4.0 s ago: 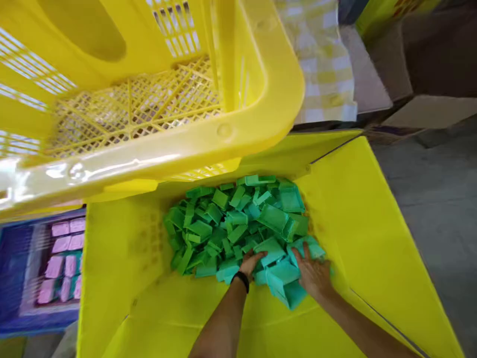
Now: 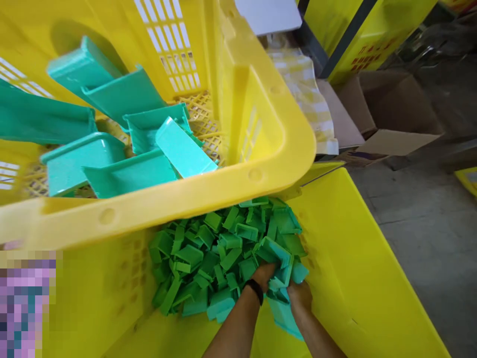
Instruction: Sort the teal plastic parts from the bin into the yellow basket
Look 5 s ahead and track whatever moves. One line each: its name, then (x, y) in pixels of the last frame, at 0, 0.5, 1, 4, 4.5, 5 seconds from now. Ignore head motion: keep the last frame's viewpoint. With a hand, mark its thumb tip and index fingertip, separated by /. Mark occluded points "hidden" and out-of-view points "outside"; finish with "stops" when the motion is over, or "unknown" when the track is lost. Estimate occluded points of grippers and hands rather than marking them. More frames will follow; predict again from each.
bunch of teal plastic parts: (283, 283) (333, 290) (195, 77) (81, 131) (81, 131) hidden
bunch of teal plastic parts: hidden hidden hidden (286, 285) hidden (111, 67)
right hand: (283, 269)/(287, 273) (289, 256)/(293, 250) outside/(184, 60) (316, 284)/(306, 286) unknown

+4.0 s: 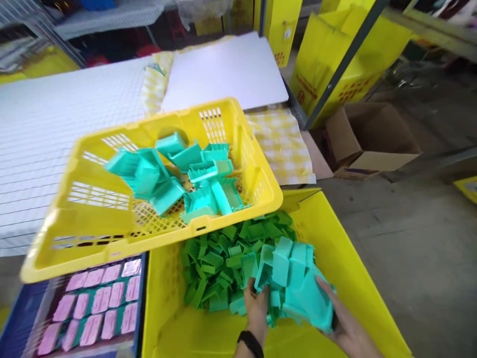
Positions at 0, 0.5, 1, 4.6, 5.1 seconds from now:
bunch of teal plastic parts: (292, 281) hidden (211, 158) (194, 184) (194, 184)
bunch of teal plastic parts: hidden hidden hidden (316, 276) (291, 152)
left hand: (270, 278)/(263, 280) (386, 355)/(309, 309) (97, 170)/(102, 177) (306, 269)/(274, 227) unknown

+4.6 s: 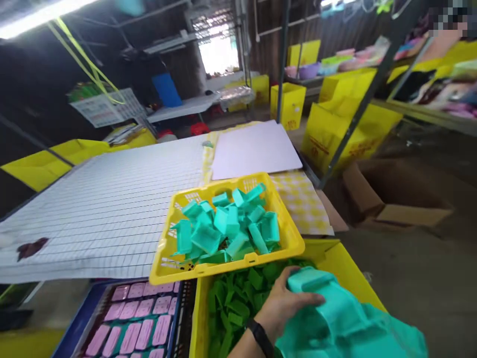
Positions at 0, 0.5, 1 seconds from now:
bunch of teal plastic parts: (343, 323) (301, 225) (231, 222)
left hand: (326, 301)/(299, 270) (244, 194)/(236, 185) unknown

